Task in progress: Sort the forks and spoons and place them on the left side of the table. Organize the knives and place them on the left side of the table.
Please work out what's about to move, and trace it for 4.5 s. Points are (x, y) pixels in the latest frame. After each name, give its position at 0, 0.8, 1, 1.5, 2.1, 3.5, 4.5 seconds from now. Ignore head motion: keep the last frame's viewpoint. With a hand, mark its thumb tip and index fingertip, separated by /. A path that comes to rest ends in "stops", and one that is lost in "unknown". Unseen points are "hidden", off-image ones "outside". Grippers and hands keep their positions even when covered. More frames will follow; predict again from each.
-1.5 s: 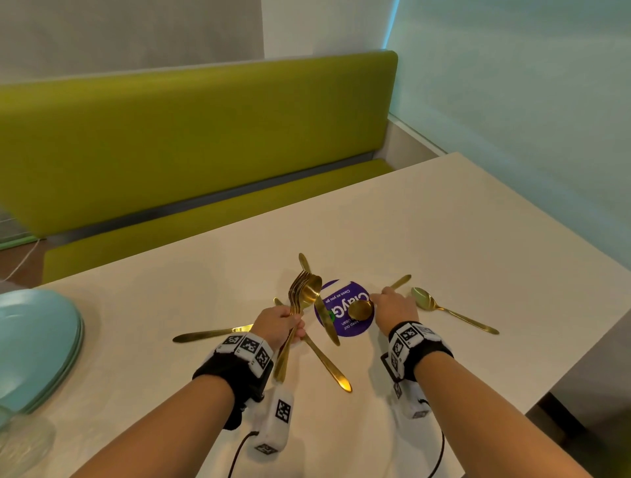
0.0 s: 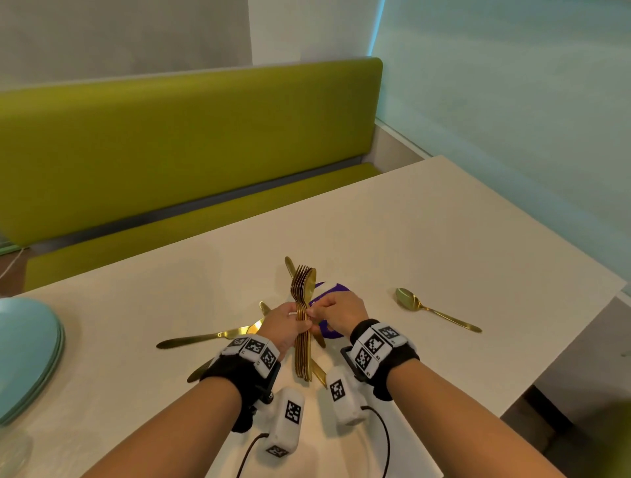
bunch of gold forks and spoons: (303, 317) (312, 320) (313, 322) (309, 324) (255, 430) outside outside
gold spoon: (435, 311) (424, 314) (408, 316) (327, 326) hidden hidden hidden
left hand: (310, 326)/(312, 312) (327, 317)/(325, 315) (330, 319)/(326, 317) (318, 326)/(323, 323) outside/(248, 475) outside (126, 470)/(134, 440)
right hand: (310, 304)/(312, 309) (441, 319)/(430, 318) (417, 319)/(413, 323) (322, 320)/(320, 326) outside outside (205, 477)/(222, 464)

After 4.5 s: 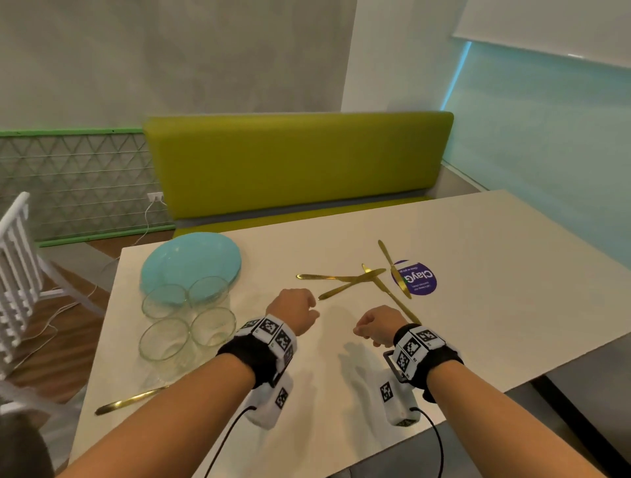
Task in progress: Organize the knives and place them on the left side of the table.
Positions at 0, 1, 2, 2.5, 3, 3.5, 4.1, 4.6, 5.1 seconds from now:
gold knife: (352, 284) (358, 280) (348, 254) (363, 260) (361, 261) (309, 258) (311, 264) (317, 268) (346, 268)
gold knife: (391, 295) (391, 295) (391, 291) (375, 257) (364, 259) hidden hidden hidden hidden
gold knife: (333, 278) (333, 278) (333, 278) (333, 278) (333, 278) (341, 277) (350, 289) (355, 291) (349, 272)
left hand: (316, 307)/(313, 300) (346, 283)/(342, 284) (351, 256)/(355, 260) (370, 263)/(374, 263) (362, 261)/(370, 262) (307, 257)/(315, 258) (311, 263)/(317, 265) (319, 269)/(324, 271) (348, 279)/(357, 275)
right hand: (354, 328)/(357, 330) (399, 281)/(400, 286) (392, 291)/(399, 289) (376, 260)/(374, 263) (364, 259)/(365, 262) (330, 288)/(329, 275) (345, 293)/(348, 296) (357, 295)/(360, 298) (349, 272)/(350, 274)

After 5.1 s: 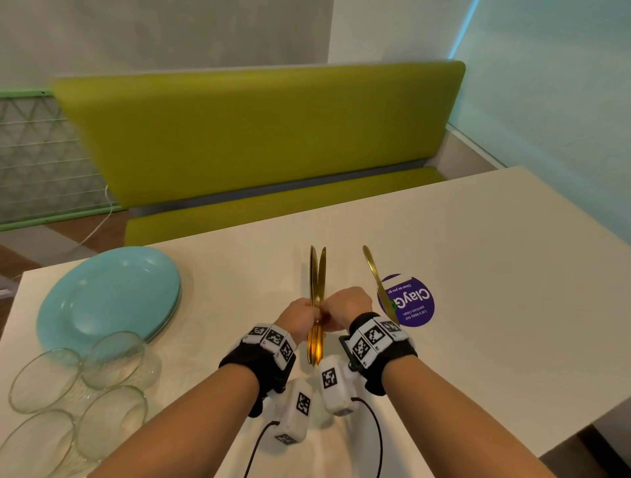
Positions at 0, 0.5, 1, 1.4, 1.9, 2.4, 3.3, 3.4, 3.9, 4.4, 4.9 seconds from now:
gold knife: (314, 304) (322, 297) (305, 288) (296, 295) (279, 316) outside outside outside outside outside outside
gold knife: (320, 304) (329, 293) hidden hidden hidden hidden hidden hidden hidden hidden hidden
gold knife: (381, 286) (381, 286) (378, 274) (374, 283) (335, 343) hidden hidden hidden hidden hidden hidden
left hand: (317, 318)/(328, 316) (324, 315)/(335, 308) (306, 301)/(314, 296) (303, 305)/(304, 302) (293, 343)/(286, 323) outside outside outside outside outside (54, 403)/(62, 381)
right hand: (319, 306)/(322, 304) (330, 299)/(326, 304) (375, 281)/(381, 288) (366, 288)/(383, 292) (331, 335)/(326, 336) outside/(220, 475) outside outside outside outside (215, 391)/(226, 374)

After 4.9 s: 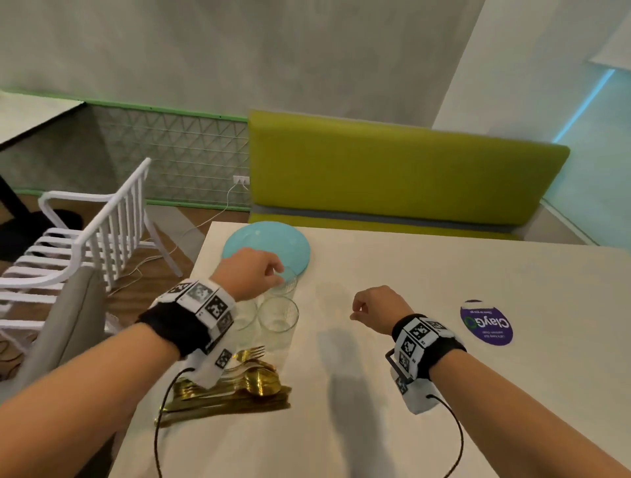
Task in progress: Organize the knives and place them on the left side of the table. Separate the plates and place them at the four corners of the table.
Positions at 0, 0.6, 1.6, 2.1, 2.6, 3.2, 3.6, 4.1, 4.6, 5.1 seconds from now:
turquoise plate: (268, 249) (268, 249) (282, 222) (355, 217) (447, 300) (453, 369) (417, 380) (405, 386) (402, 394) (401, 402)
turquoise plate: hidden hidden hidden hidden (383, 291) (345, 260) (353, 272) (355, 274) (359, 281) (408, 310)
left hand: (282, 274)/(280, 268) (228, 245)/(224, 230) (244, 227)/(244, 214) (311, 213)/(314, 211) (369, 277)/(367, 282) (318, 246)/(316, 242) (326, 257)/(325, 254) (328, 257)/(328, 254) (332, 262)/(330, 260) (373, 281)/(377, 280)
right hand: (351, 312)/(355, 308) (319, 281)/(330, 276) (308, 246)/(325, 231) (392, 243)/(404, 240) (502, 326)/(495, 321) (491, 405)/(483, 396) (446, 421)/(446, 420) (415, 437)/(414, 451) (412, 448)/(416, 461) (497, 376)/(485, 397)

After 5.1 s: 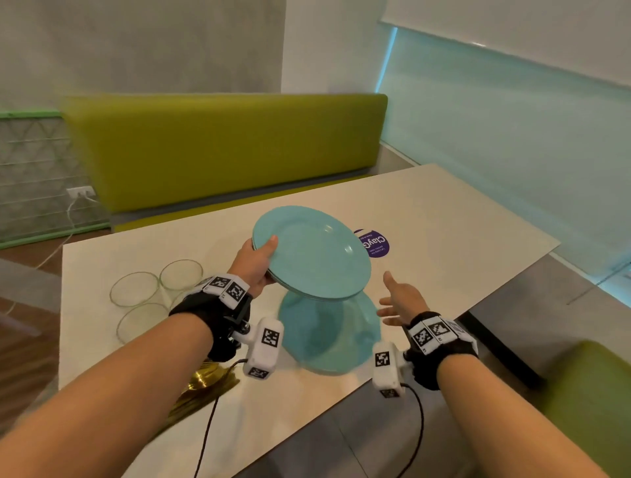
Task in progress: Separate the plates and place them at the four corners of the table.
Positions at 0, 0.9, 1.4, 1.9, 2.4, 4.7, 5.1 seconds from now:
turquoise plate: (312, 251) (418, 242) (442, 266) (440, 270) (439, 269) (447, 264) (447, 264)
turquoise plate: hidden (366, 226) (346, 217) (353, 217) (359, 219) (347, 230) (352, 232)
left hand: (276, 238)/(278, 237) (353, 211)/(348, 215) (328, 203)/(319, 209) (335, 203)/(326, 210) (340, 205)/(333, 212) (264, 251)/(254, 258) (268, 253)/(257, 262)
right hand: (386, 273)/(383, 292) (460, 246)/(456, 252) (474, 277)/(469, 280) (462, 275)/(465, 287) (459, 279)/(469, 290) (381, 229)/(376, 228) (383, 232)/(379, 232)

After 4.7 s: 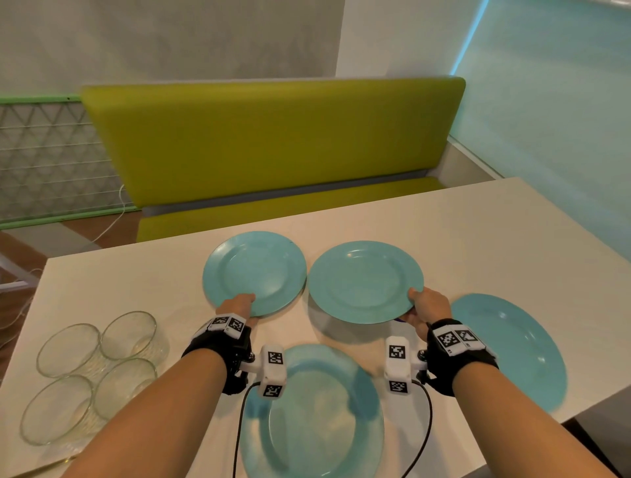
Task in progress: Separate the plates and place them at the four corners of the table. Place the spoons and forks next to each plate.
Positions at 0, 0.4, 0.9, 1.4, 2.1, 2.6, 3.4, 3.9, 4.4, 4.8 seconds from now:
bunch of gold forks and spoons: hidden hidden hidden hidden hidden hidden outside outside outside (86, 476)
turquoise plate: (366, 281) (372, 283) (395, 276) (409, 271) (406, 249) (404, 242) stops
left hand: (253, 295)/(246, 297) (258, 299)/(247, 304) (260, 299)/(246, 304) (250, 290)/(227, 296) (264, 281)/(247, 284) (271, 287)/(251, 286) (309, 353)/(307, 344) (219, 476)/outside outside/(55, 445) outside/(71, 451)
right hand: (410, 295)/(406, 287) (415, 297)/(410, 292) (432, 295)/(431, 294) (436, 285)/(433, 292) (412, 267)/(419, 274) (412, 258)/(417, 266) (408, 333)/(413, 339) (314, 440)/(315, 455) outside outside

